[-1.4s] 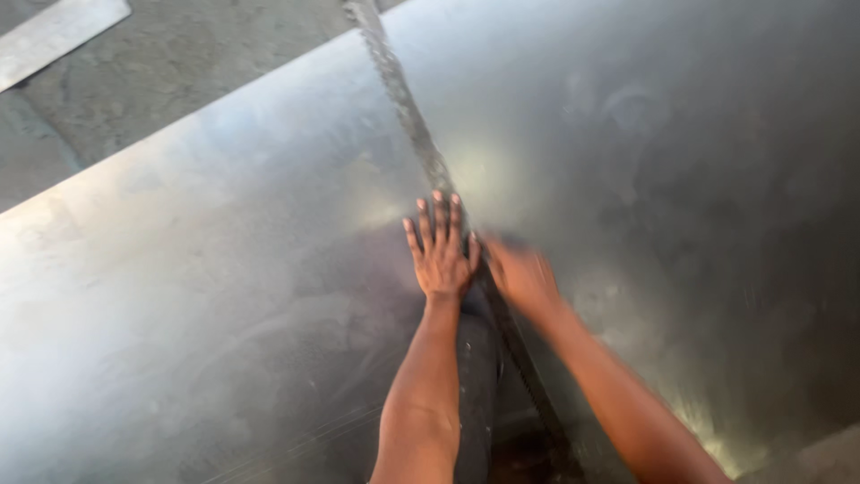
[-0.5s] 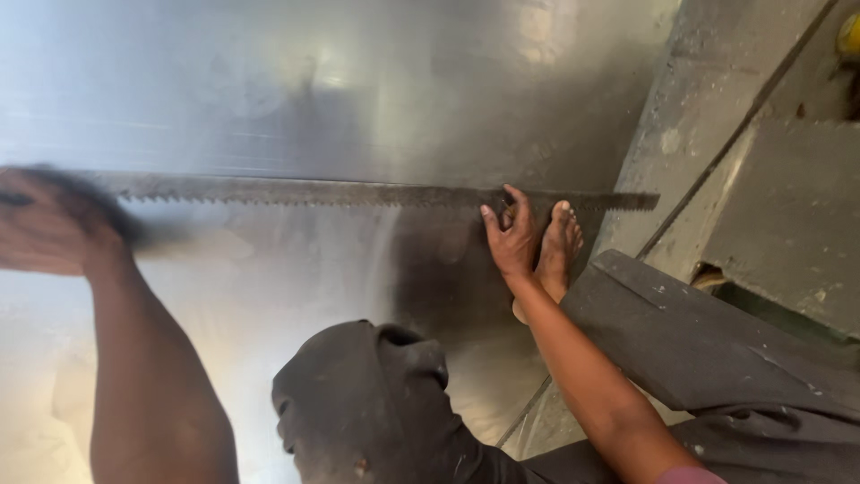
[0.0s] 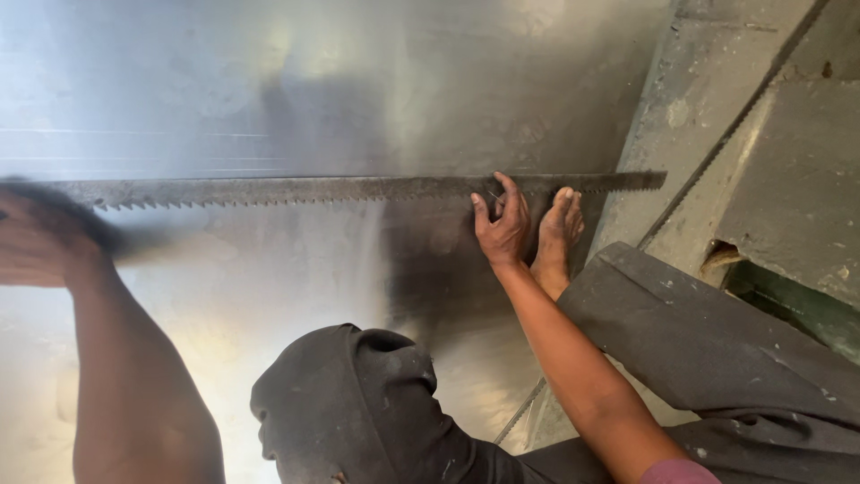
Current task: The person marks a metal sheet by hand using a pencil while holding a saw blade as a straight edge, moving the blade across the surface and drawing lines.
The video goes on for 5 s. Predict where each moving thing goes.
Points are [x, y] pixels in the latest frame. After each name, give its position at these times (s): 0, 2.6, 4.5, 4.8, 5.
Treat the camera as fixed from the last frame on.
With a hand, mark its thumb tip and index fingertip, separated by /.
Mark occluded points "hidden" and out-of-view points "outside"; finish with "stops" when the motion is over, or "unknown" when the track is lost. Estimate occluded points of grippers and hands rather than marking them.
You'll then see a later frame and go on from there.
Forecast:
long toothed saw blade: [215, 192] [194, 187] stops
short yellow pencil: hidden [490, 191] [515, 185] stops
right hand: [475, 196]/[498, 174] [473, 190]/[496, 163] [497, 183]/[516, 165] stops

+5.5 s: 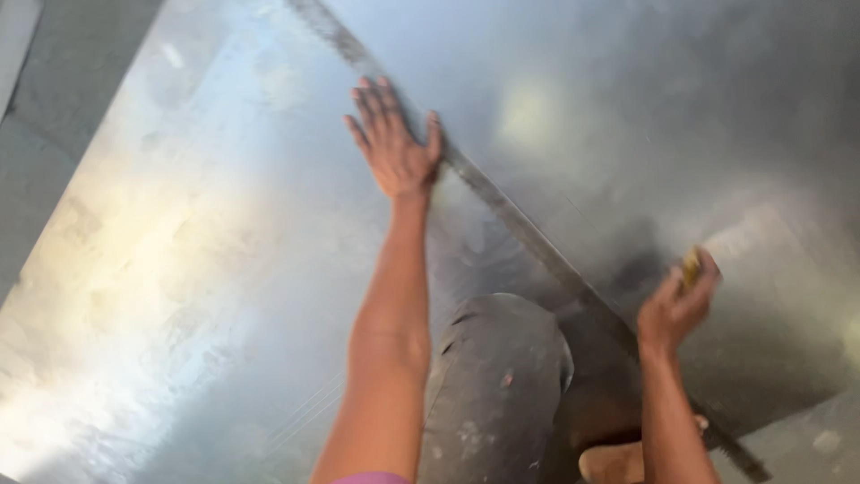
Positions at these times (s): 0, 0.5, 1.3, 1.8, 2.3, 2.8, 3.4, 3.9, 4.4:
long toothed saw blade: [460, 165] [445, 156] [472, 171] [462, 159] [474, 176] [464, 175] [460, 188] [452, 193] [446, 198]
short yellow pencil: [691, 266] outside [625, 301] outside [656, 338] hidden hidden hidden [659, 389]
left hand: [432, 112]/[376, 77] [450, 137]/[399, 99] [454, 132]/[412, 93] [454, 139]/[414, 104] [443, 133]/[402, 99] [419, 106]/[374, 83] [413, 114]/[386, 99] unknown
right hand: [671, 268]/[684, 253] outside [633, 295]/[613, 266] outside [660, 337]/[623, 304] [605, 309]/[561, 287] [657, 371]/[624, 336] [694, 419]/[684, 394] [655, 398]/[677, 387]

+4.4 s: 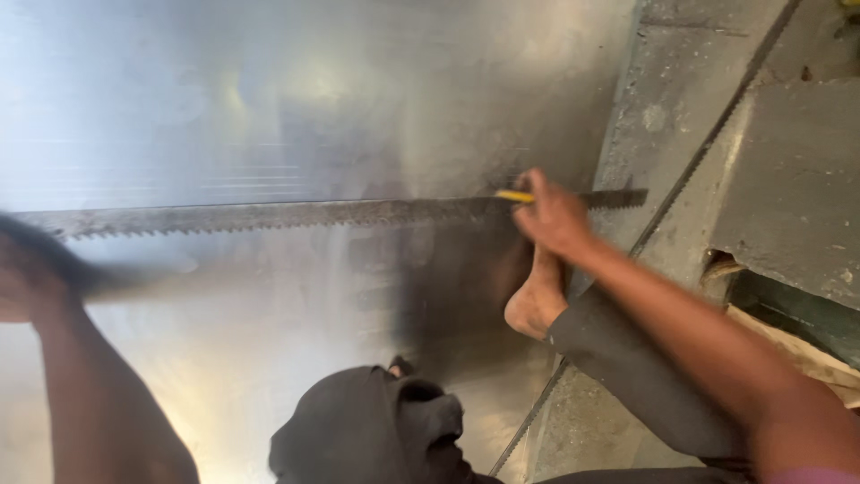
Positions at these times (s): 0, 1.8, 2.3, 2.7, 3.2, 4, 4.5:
long toothed saw blade: [202, 218] [193, 224] [175, 224] [94, 209] [22, 211] [49, 203] [39, 207]
short yellow pencil: [515, 196] [495, 220] [500, 218] [446, 129] outside outside outside
left hand: outside/[4, 230] outside outside outside outside outside outside
right hand: [518, 208]/[526, 180] [476, 220]/[498, 195] [482, 223]/[504, 200] [425, 145]/[436, 123] outside [218, 168]/[159, 158] outside

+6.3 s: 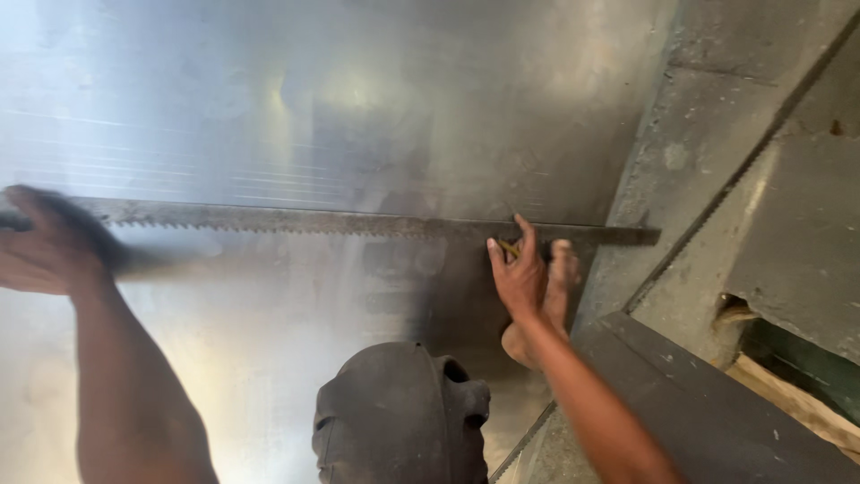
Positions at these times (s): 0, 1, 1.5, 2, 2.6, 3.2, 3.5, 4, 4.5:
long toothed saw blade: [222, 218] [185, 217] [187, 223] [229, 232] [222, 226] [110, 209] [96, 207] [96, 205] [117, 202]
short yellow pencil: [509, 249] [522, 250] [517, 258] [515, 263] [523, 258] [59, 113] outside hidden hidden
right hand: [496, 242]/[521, 216] [505, 246]/[529, 230] [497, 253]/[522, 230] [501, 254]/[521, 235] [509, 255]/[531, 236] [95, 108]/[65, 103] outside outside [262, 160]/[218, 151]

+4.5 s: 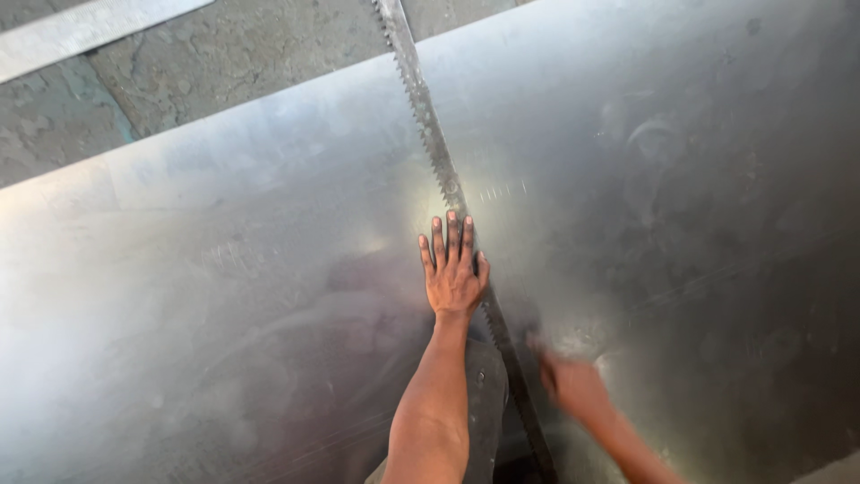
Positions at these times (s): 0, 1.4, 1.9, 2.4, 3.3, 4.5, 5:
long toothed saw blade: [489, 307] [466, 302] hidden hidden [333, 375] [299, 392] [305, 370]
left hand: [480, 255]/[467, 217] [454, 244]/[442, 207] unknown
right hand: [540, 360]/[529, 329] [519, 387]/[507, 360] outside outside outside outside outside

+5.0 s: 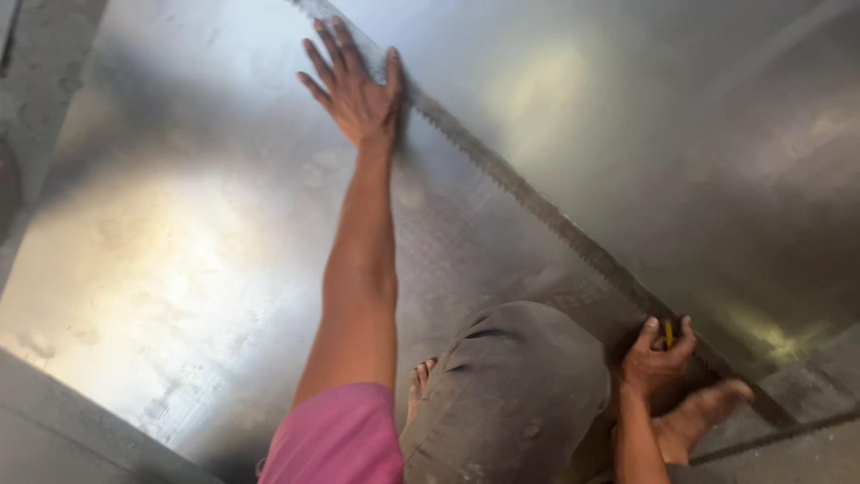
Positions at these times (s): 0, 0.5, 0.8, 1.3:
long toothed saw blade: [437, 117] [461, 157] [458, 155] [456, 139]
left hand: [390, 55]/[330, 24] [364, 46]/[367, 41] [359, 36]/[373, 40] [378, 49]/[322, 32]

